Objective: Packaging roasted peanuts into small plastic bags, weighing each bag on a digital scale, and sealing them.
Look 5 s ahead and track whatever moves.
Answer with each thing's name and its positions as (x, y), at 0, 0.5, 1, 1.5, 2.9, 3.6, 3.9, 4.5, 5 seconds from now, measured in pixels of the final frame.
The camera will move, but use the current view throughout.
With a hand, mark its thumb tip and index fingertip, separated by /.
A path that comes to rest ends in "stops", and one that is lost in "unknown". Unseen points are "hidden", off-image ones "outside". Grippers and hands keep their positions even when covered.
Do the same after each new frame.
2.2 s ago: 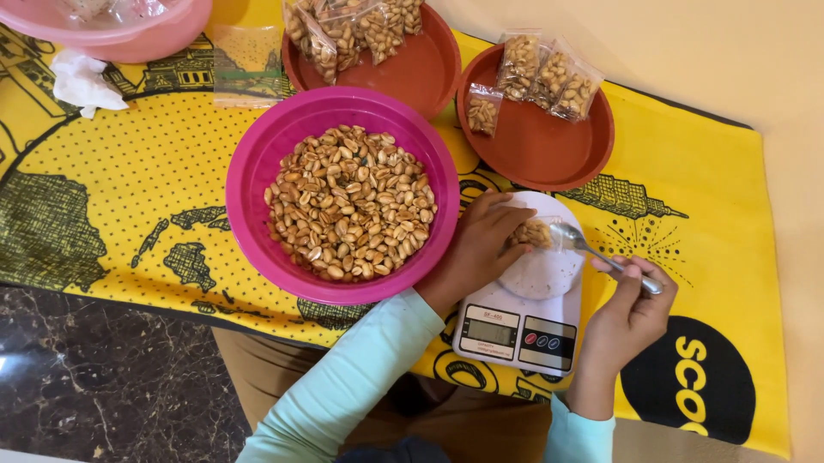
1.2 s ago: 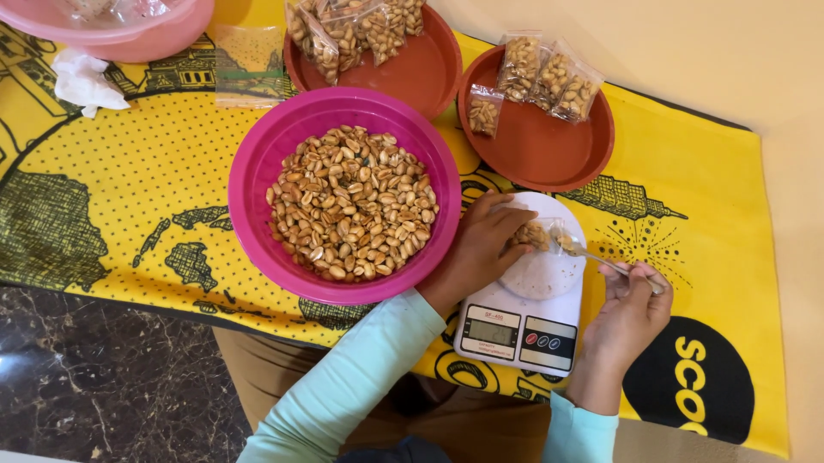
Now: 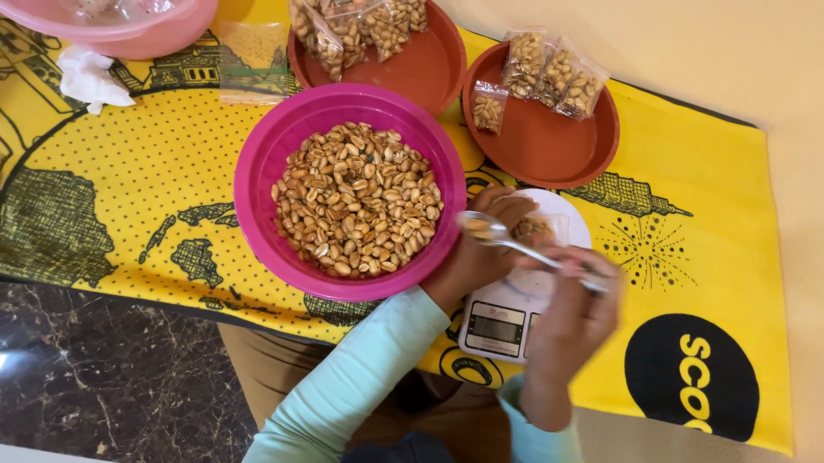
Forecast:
metal spoon: (532, 253) (588, 238) (632, 267) (600, 253) (601, 261) (648, 287) (659, 299) (414, 244) (642, 282)
right hand: (570, 260)/(563, 254) (633, 269)/(616, 263) (679, 285)/(663, 281) (647, 269)/(623, 263) (653, 278)/(640, 278) (687, 313)/(679, 310) (706, 327)/(695, 325) (431, 278)/(423, 263) (690, 305)/(675, 300)

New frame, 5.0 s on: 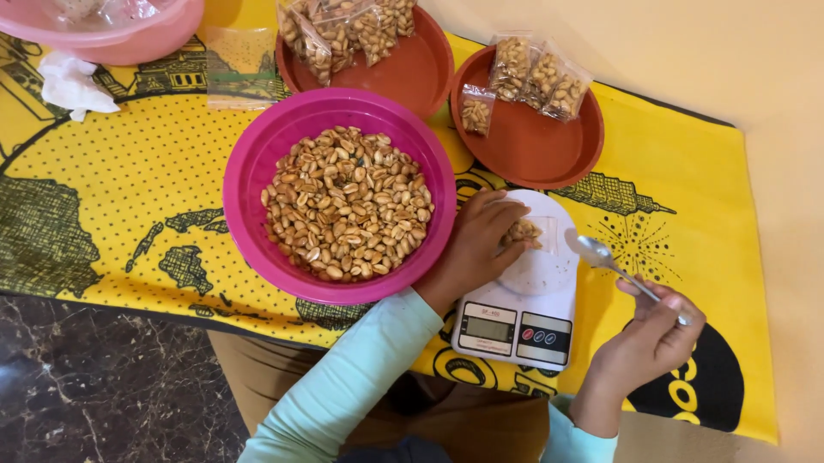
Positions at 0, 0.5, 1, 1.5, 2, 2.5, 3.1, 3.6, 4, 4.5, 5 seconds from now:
metal spoon: (631, 279) (604, 265) (588, 257) (584, 255) (583, 255) (597, 266) (603, 267) (644, 290) (619, 281) (613, 286) (640, 299)
left hand: (527, 244)/(528, 211) (521, 244)/(527, 213) (522, 244)/(526, 214) (522, 244)/(527, 215) (522, 244)/(527, 215) (522, 245)/(526, 215) (521, 244)/(526, 214) (524, 240)/(529, 212) (524, 244)/(532, 216) (539, 257)/(541, 254) (517, 223)/(521, 207)
right hand: (677, 300)/(663, 295) (647, 280)/(634, 277) (634, 269)/(613, 265) (631, 266)/(613, 263) (626, 264)/(611, 263) (641, 272)/(627, 273) (644, 280)/(635, 280) (689, 310)/(674, 308) (665, 295)/(650, 294) (656, 298)/(639, 298) (690, 317)/(673, 316)

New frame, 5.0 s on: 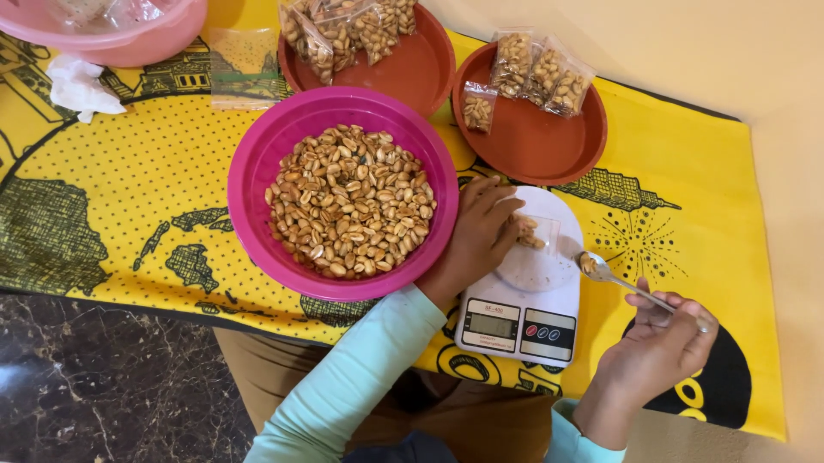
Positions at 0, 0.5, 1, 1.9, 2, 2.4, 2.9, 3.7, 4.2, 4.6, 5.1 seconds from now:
metal spoon: (641, 293) (484, 257) (536, 256) (603, 266) (596, 263) (592, 266) (598, 271) (586, 263) (605, 275) (632, 288) (640, 294)
left hand: (517, 219)/(521, 202) (511, 216)/(519, 206) (523, 231)/(523, 217) (526, 245)/(529, 221) (526, 245)/(529, 222) (524, 247)/(528, 220) (525, 248)/(528, 221) (526, 247)/(528, 223) (527, 244)/(529, 226) (531, 240)/(530, 216) (528, 239)/(528, 215)
right hand: (692, 310)/(675, 310) (527, 275)/(516, 266) (571, 283)/(560, 270) (649, 283)/(633, 277) (639, 277)/(626, 272) (638, 270)/(618, 269) (643, 281)/(623, 279) (633, 276)/(614, 276) (646, 287)/(633, 285) (683, 305)/(664, 305) (691, 310)/(673, 312)

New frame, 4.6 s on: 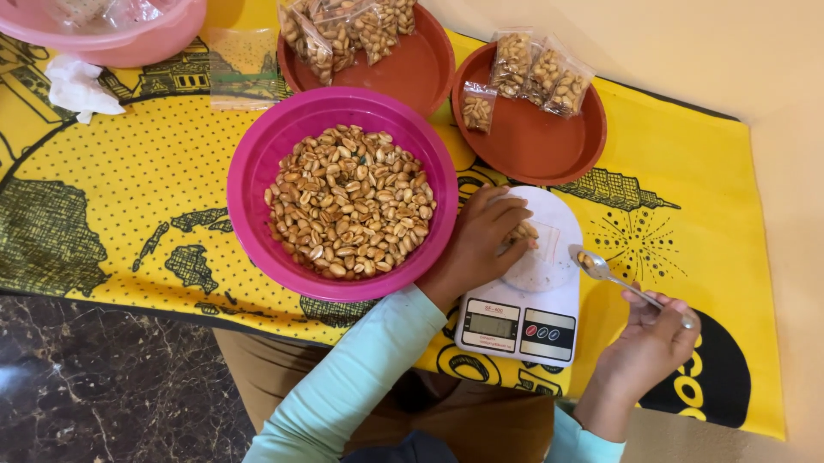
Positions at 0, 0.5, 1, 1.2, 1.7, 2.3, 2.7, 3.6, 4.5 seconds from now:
metal spoon: (631, 288) (639, 294) (638, 295) (637, 295) (549, 272) (612, 267) (612, 276) (585, 271) (598, 276)
right hand: (682, 304)/(663, 304) (691, 310)/(672, 312) (690, 312)/(673, 311) (691, 310)/(673, 312) (597, 285)/(583, 282) (662, 285)/(643, 279) (660, 291)/(641, 288) (633, 278)/(612, 276) (642, 286)/(628, 285)

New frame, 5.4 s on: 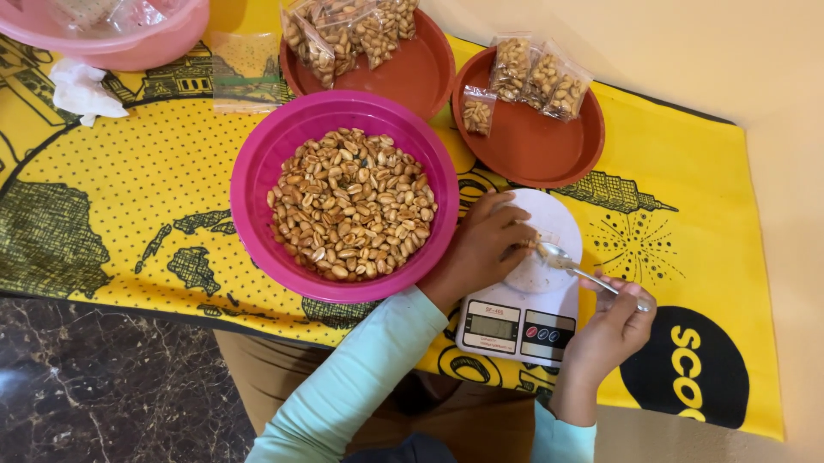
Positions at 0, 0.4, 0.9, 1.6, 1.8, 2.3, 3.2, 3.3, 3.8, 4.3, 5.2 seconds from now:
metal spoon: (592, 277) (589, 275) (614, 285) (645, 300) (643, 300) (461, 269) (606, 285) (604, 284) (580, 271) (586, 272) (633, 292)
left hand: (528, 245)/(532, 240) (529, 246)/(531, 242) (528, 247)/(531, 242) (530, 241)/(529, 222) (529, 241)/(528, 223) (525, 243)/(527, 224) (526, 254)/(530, 230) (527, 253)/(530, 231) (526, 252)/(529, 232) (526, 250)/(528, 235) (529, 241)/(527, 226)
right hand: (633, 290)/(619, 286) (631, 288)/(617, 287) (657, 300)/(637, 298) (693, 322)/(676, 320) (697, 322)/(675, 320) (492, 294)/(473, 284) (650, 297)/(629, 293) (644, 295)/(626, 292) (618, 284)/(601, 281) (628, 283)/(611, 280) (679, 307)/(658, 304)

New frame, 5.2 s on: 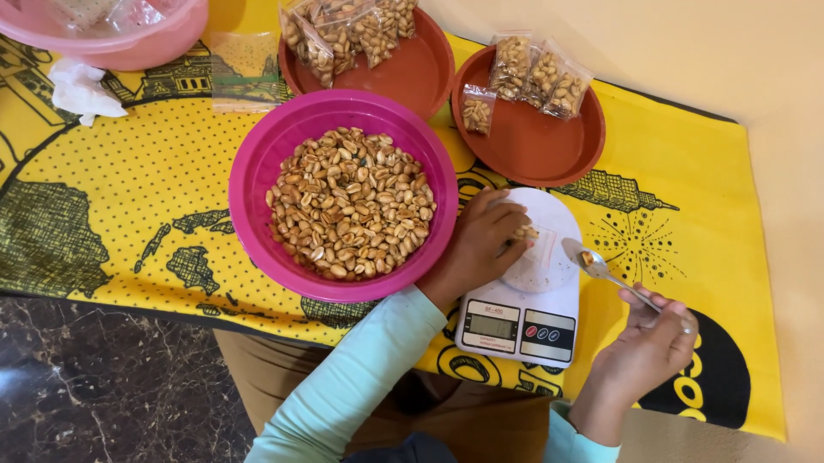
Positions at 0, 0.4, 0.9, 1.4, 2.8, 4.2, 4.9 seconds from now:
metal spoon: (632, 291) (581, 275) (404, 261) (586, 264) (577, 267) (607, 281) (586, 275)
left hand: (528, 240)/(526, 224) (524, 239)/(525, 222) (528, 237)/(525, 222) (513, 234)/(520, 224) (518, 232)/(519, 229) (517, 234)/(522, 232) (527, 248)/(526, 247)
right hand: (679, 306)/(658, 303) (634, 297)/(616, 290) (423, 288)/(407, 269) (635, 290)/(618, 279) (623, 277)/(604, 277) (652, 294)/(633, 289) (627, 291)/(611, 284)

